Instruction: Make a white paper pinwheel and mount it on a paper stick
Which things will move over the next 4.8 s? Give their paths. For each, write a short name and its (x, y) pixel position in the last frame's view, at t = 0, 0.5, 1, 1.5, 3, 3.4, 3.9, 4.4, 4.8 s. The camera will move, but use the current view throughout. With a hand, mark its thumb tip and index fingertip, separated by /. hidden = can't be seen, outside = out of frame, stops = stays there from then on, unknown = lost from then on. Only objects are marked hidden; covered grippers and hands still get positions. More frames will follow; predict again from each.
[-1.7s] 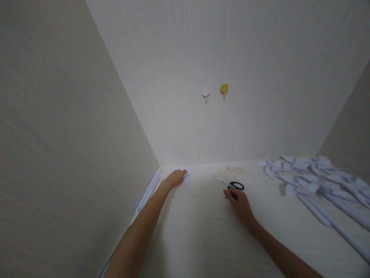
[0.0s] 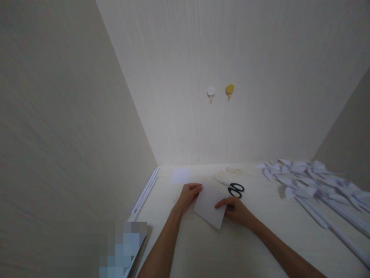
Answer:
white square paper sheet: (210, 203) (210, 199) (213, 202) (216, 205) (222, 207) (224, 197) stops
left hand: (203, 188)/(205, 187) (203, 187)/(202, 182) (213, 192)/(214, 192) (217, 195)/(220, 196) (218, 200)/(219, 194) (217, 190)/(218, 190) (217, 189)/(218, 193) (216, 189)/(214, 191) (206, 184)/(212, 189)
right hand: (220, 211)/(215, 208) (219, 210)/(218, 210) (220, 199)/(221, 203) (220, 198)/(222, 203) (222, 196)/(225, 201) (229, 189)/(229, 195) stops

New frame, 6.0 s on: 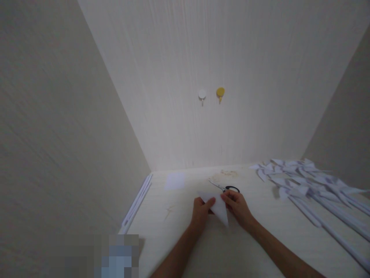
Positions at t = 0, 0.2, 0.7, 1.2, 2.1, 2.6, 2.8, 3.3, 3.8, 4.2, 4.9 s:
white square paper sheet: (219, 206) (217, 204) (218, 203) (221, 199) (222, 194) (222, 193) (222, 193) (223, 191) (220, 206) (216, 207) (216, 204)
left hand: (215, 198)/(216, 200) (207, 191)/(211, 200) (213, 194)/(213, 206) (220, 200)/(221, 208) (227, 210)/(230, 216) (228, 212)/(225, 218) (228, 210)/(223, 217) (228, 210)/(221, 216) (215, 196)/(216, 204) (207, 192)/(208, 198) (204, 190)/(205, 196)
right hand: (221, 195)/(224, 202) (222, 194)/(226, 202) (223, 193)/(229, 201) (225, 191)/(231, 200) (229, 188)/(233, 198) (231, 188)/(234, 198) (231, 187)/(234, 198) (232, 187)/(235, 197) (224, 192)/(230, 200) (221, 194)/(227, 202) (222, 193)/(224, 200)

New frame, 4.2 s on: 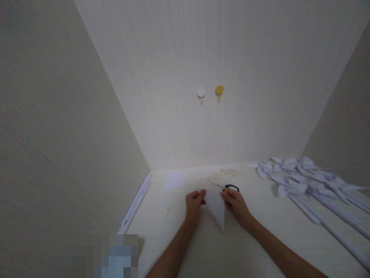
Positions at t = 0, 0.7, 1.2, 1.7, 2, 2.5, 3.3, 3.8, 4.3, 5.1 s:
white square paper sheet: (216, 205) (215, 203) (212, 203) (209, 200) (210, 201) (218, 210) (223, 223) (229, 209) (233, 192) (212, 202)
left hand: (206, 190)/(208, 196) (204, 188)/(204, 195) (202, 188)/(201, 195) (205, 189)/(203, 198) (200, 187)/(201, 194) (210, 193)/(212, 200) (221, 206)/(218, 216) (219, 206)/(214, 215) (199, 190)/(203, 199) (202, 188)/(200, 196)
right hand: (220, 193)/(226, 200) (221, 191)/(223, 198) (220, 206)/(208, 207) (212, 209)/(209, 211) (212, 213)/(210, 203) (217, 197)/(219, 204) (217, 199)/(225, 208) (228, 186)/(231, 194) (238, 180)/(236, 186) (220, 198)/(221, 201)

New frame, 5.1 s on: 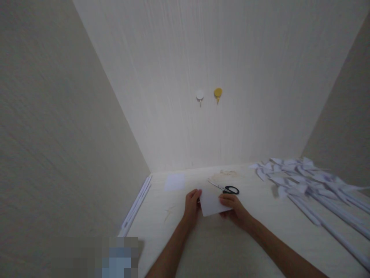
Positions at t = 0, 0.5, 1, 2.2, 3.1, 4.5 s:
white square paper sheet: (212, 204) (220, 223) (209, 212) (208, 203) (210, 198) (210, 200)
left hand: (202, 190)/(200, 198) (213, 200)/(208, 208) (201, 190)/(198, 198) (196, 187)/(197, 196) (201, 190)/(204, 186) (200, 187)/(204, 195)
right hand: (220, 199)/(220, 203) (214, 203)/(217, 214) (216, 207)/(220, 210) (227, 187)/(223, 192) (213, 209)/(211, 195) (218, 196)/(216, 204)

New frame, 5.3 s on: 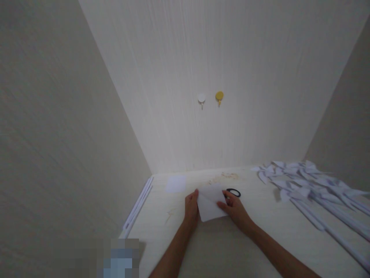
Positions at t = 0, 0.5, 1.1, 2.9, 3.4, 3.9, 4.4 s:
white square paper sheet: (210, 202) (207, 201) (205, 200) (211, 213) (211, 213) stops
left hand: (199, 190)/(201, 199) (196, 188)/(200, 194) (193, 188)/(196, 191) (211, 200)/(211, 210) (212, 201)/(214, 208) (214, 204)/(214, 208) (214, 205)/(213, 210)
right hand: (217, 202)/(217, 195) (217, 202)/(217, 191) (222, 202)/(214, 197) (216, 207)/(218, 210) (216, 206)/(221, 211) stops

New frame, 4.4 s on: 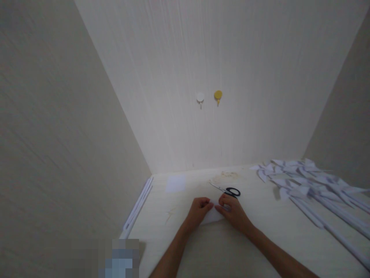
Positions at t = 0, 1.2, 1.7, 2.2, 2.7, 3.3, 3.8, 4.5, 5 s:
white square paper sheet: (212, 215) (214, 203) (213, 203) (213, 203) (215, 203) (217, 203) (211, 202) (218, 217) (206, 209)
left hand: (214, 204)/(213, 209) (209, 195)/(208, 201) (208, 195)/(207, 202) (209, 195)/(207, 203) (209, 195)/(208, 202) (211, 196)/(209, 203) (207, 195)/(207, 201) (213, 199)/(210, 206) (200, 191)/(202, 197)
right hand: (217, 205)/(222, 211) (215, 201)/(214, 201) (215, 202)/(217, 207) (218, 198)/(223, 207) (221, 195)/(228, 203) (228, 191)/(231, 197) (217, 199)/(222, 208) (216, 205)/(224, 212) (215, 207)/(225, 214)

